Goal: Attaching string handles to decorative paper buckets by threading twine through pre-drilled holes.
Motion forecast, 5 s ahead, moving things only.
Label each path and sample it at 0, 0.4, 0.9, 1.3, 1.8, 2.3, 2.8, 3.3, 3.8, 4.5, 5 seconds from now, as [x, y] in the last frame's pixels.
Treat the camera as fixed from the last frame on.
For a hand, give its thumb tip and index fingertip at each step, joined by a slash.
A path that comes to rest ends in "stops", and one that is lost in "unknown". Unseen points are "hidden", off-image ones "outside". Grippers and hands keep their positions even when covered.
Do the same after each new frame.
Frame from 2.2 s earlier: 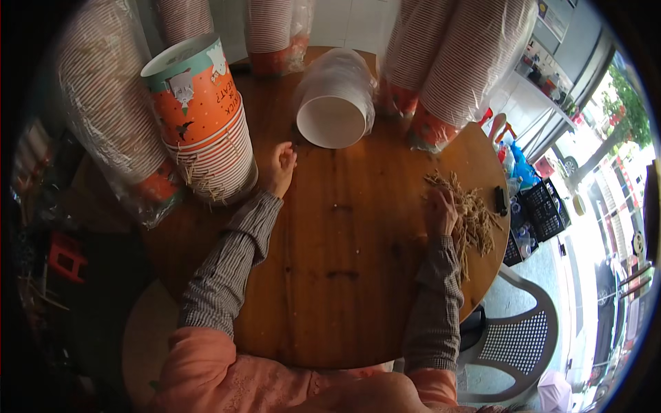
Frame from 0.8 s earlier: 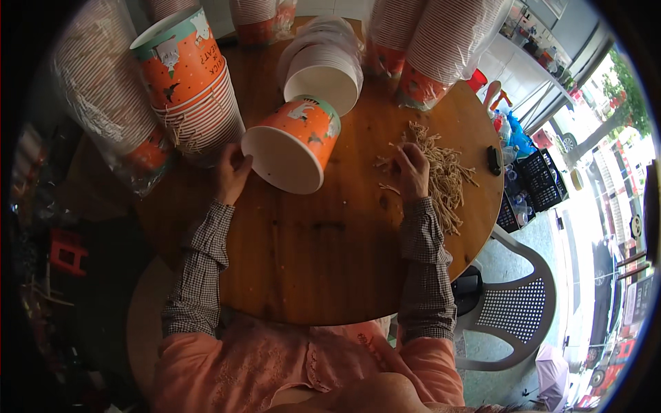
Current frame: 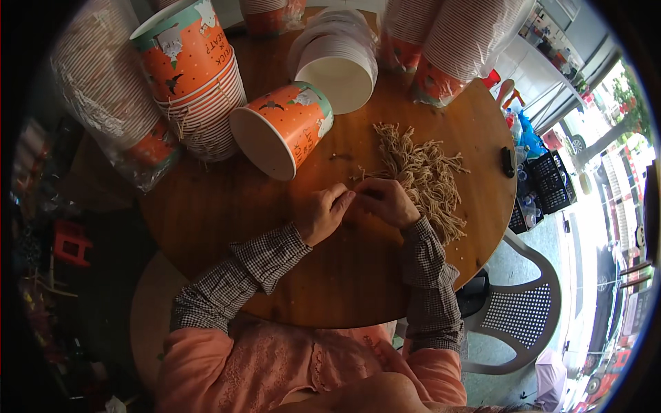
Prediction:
orange paper bucket: [282, 129] [282, 129] [282, 129] [282, 129] [279, 128] [295, 123] [296, 123] [297, 126] stops
piece of twine: [360, 176] [359, 175] [392, 220] [369, 219] [354, 217] hidden hidden hidden hidden hidden hidden
left hand: [354, 194]/[347, 199] [350, 199]/[348, 192] [440, 192]/[445, 176] [412, 233]/[420, 204] [288, 159]/[288, 153] [315, 171]/[311, 161] [311, 174]/[308, 163] [315, 177]/[311, 166] stops
right hand: [359, 198]/[358, 195] [359, 193]/[360, 191] [223, 288]/[231, 291] [214, 367]/[210, 342] [418, 162]/[418, 158] [356, 168]/[355, 169] [354, 173]/[355, 171] [450, 170]/[451, 172] [429, 172]/[432, 176] [438, 173]/[439, 177] [436, 170]/[436, 172]

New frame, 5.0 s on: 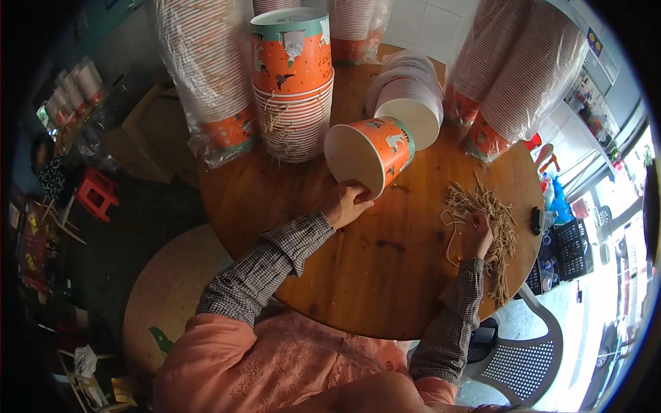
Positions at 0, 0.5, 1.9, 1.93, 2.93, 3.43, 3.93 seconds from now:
orange paper bucket: [369, 155] [382, 163] [400, 166] [399, 167] [387, 165] stops
piece of twine: [449, 246] [441, 219] [432, 222] [431, 222] [432, 224] [434, 225] [427, 224]
left hand: [372, 203]/[369, 189] [366, 209]/[366, 188] [365, 203]/[372, 185] [364, 202]/[371, 184] [370, 212]/[374, 192] [366, 203]/[371, 201] [369, 205]/[372, 202]
right hand: [474, 214]/[474, 216] [387, 199]/[385, 198] [375, 212]/[376, 207] [377, 212]/[377, 208] [381, 208]/[384, 206] [380, 204]/[384, 202] [373, 210]/[378, 195]

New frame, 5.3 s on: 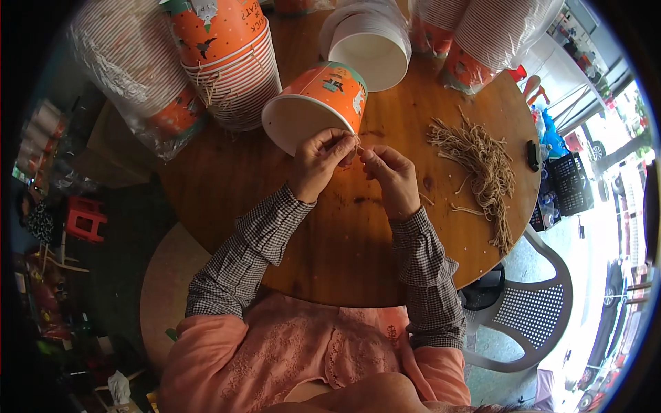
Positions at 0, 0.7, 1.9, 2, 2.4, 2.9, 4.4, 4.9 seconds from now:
piece of twine: [362, 154] [365, 165] [364, 168] [364, 167] [363, 159] [366, 174] [362, 162] [361, 159]
left hand: [352, 137]/[357, 139] [359, 146]/[358, 147] [359, 148]/[359, 147] [357, 145]/[359, 143] [353, 138]/[354, 141] [358, 150]/[363, 152] [356, 145]/[359, 146] [357, 149]/[357, 144]
right hand: [368, 152]/[364, 153] [378, 149]/[377, 147] [382, 149]/[381, 151] [386, 149]/[385, 148] [381, 155]/[379, 149] [369, 155]/[370, 148] stops

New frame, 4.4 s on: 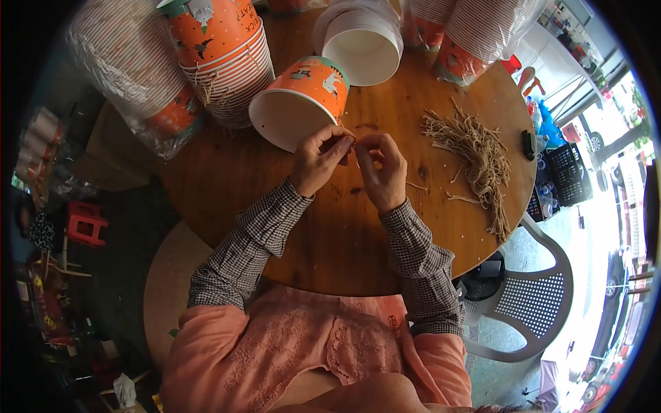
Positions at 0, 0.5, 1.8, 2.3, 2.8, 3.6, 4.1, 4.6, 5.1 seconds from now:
piece of twine: [357, 153] [356, 151] [355, 168] [359, 170] [358, 170] [349, 146] [341, 139] [331, 156] [333, 188]
left hand: [351, 137]/[354, 138] [352, 141]/[352, 137] [351, 145]/[354, 146] [350, 142]/[355, 144] [351, 141]/[357, 142] [327, 124]/[328, 123] [340, 135]/[351, 144] [333, 117]/[344, 124] [342, 143]/[353, 147]
right hand: [360, 146]/[363, 142] [360, 145]/[362, 141] [363, 146]/[363, 141] [364, 142]/[363, 138] [367, 145]/[368, 139] [364, 145]/[363, 146] [358, 146]/[356, 148] [331, 208]/[324, 205] [318, 277]/[307, 272]

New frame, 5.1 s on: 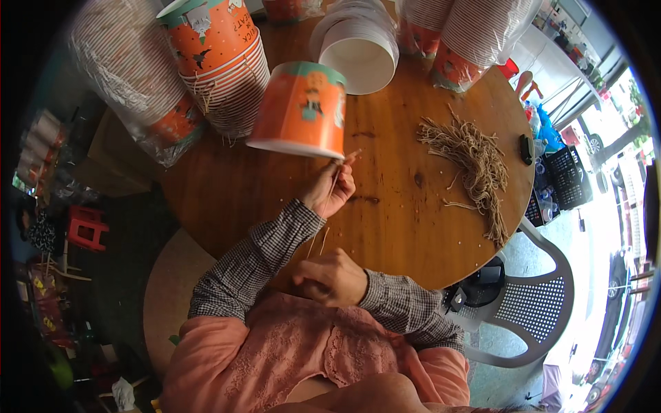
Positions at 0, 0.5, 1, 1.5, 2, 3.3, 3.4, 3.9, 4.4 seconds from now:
orange paper bucket: [299, 109] [271, 129] [256, 147] [256, 147] [256, 147] [202, 186] [209, 182] [232, 163] [310, 139]
piece of twine: [329, 196] [312, 176] [323, 167] [325, 160] [269, 187] [250, 230] [259, 233] [274, 205] [376, 140]
left hand: [339, 151]/[349, 155] [313, 128]/[325, 131] [339, 161]/[362, 187] [347, 180]/[352, 184] [331, 189]/[334, 181] [298, 244]/[296, 240] [274, 260]/[274, 254] [286, 191]/[266, 178] [303, 189]/[309, 178]
right hand: [314, 284]/[303, 279] [327, 281]/[310, 272] [384, 166]/[381, 161] [405, 160]/[405, 156] [345, 185]/[345, 181] [347, 194]/[346, 196] [356, 186]/[355, 189] [379, 174]/[379, 176] [402, 158]/[399, 160]

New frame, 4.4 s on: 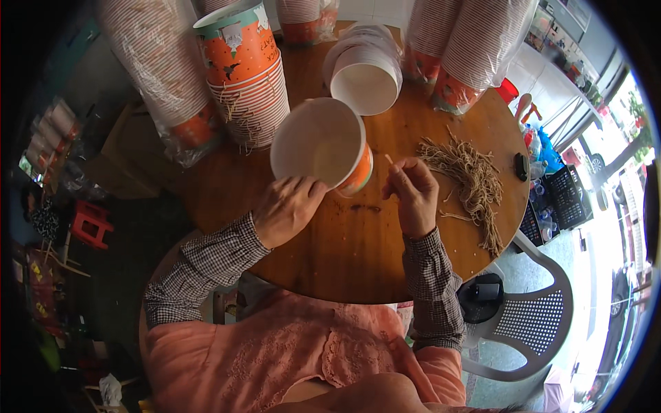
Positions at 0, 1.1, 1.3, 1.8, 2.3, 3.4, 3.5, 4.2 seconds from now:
orange paper bucket: [321, 146] [351, 172] [351, 173] [348, 173] [348, 173] [341, 146] stops
piece of twine: [377, 151] [358, 206] [358, 206] [356, 206] [382, 185] [356, 147] [356, 145] [362, 138]
left hand: [311, 192]/[317, 184] [339, 205]/[352, 191] [338, 205]/[353, 191] [340, 211]/[355, 195] [342, 220]/[352, 209] [338, 169]/[337, 165] [339, 165]/[338, 159] [348, 160]/[351, 158]
right hand: [399, 167]/[396, 169] [359, 214]/[366, 212] [358, 215]/[365, 212] [357, 218]/[360, 214] [356, 220]/[360, 214] [349, 186]/[348, 177] [348, 181]/[348, 173] [365, 148]/[367, 150]

